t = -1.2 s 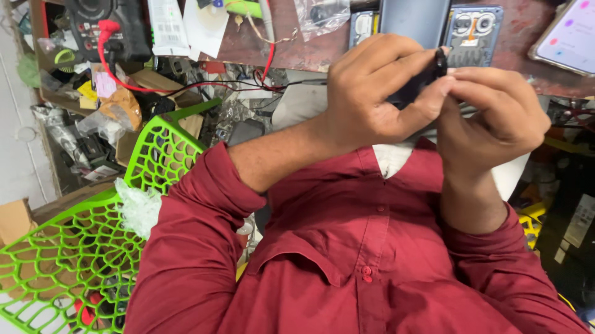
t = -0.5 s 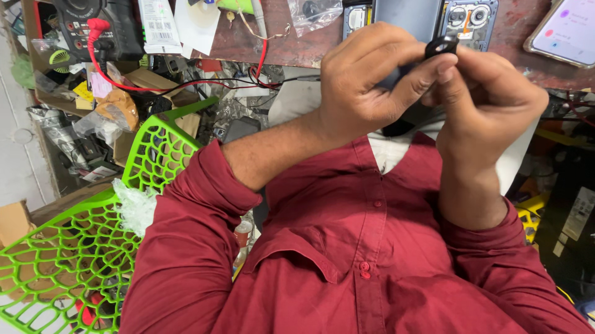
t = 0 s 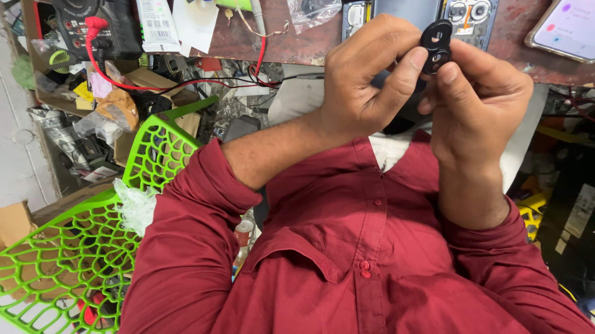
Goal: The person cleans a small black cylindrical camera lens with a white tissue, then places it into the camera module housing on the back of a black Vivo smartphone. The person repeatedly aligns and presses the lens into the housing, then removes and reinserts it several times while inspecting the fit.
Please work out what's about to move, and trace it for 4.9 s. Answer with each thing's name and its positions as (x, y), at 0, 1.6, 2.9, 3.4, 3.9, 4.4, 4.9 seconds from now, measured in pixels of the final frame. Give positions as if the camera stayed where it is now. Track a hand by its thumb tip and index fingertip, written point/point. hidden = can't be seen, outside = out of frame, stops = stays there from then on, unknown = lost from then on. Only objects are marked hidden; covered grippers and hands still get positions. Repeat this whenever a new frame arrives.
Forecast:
dark camera module housing with two silver-rimmed lenses: hidden hidden (463, 55) (467, 56) (465, 54) (453, 65) (459, 65)
left hand: (417, 50)/(422, 43) outside (429, 64)/(449, 34) (442, 85)/(457, 45) (436, 87)/(453, 48) (429, 68)/(450, 41) (436, 76)/(461, 37)
right hand: (448, 70)/(450, 52) (488, 35)/(505, 14) (447, 93)/(481, 62) (492, 64)/(476, 70) (485, 64)/(469, 67) (489, 73)/(472, 76) (478, 76)/(553, 41)

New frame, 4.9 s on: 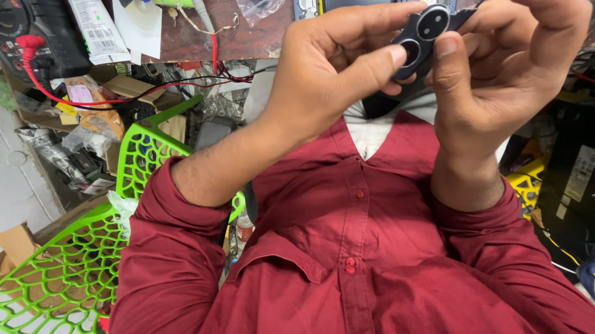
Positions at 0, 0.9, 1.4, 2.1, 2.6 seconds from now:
dark camera module housing with two silver-rimmed lenses: (422, 39) (428, 37) (418, 43) (425, 58) (432, 103)
left hand: (395, 54)/(418, 7) (415, 80)/(423, 10) (389, 63)/(404, 24) (413, 72)/(403, 43) (428, 108)/(417, 101)
right hand: (446, 47)/outside (450, 35)/(468, 4) (437, 42)/(467, 4) (443, 72)/(476, 54) (481, 77)/(484, 45)

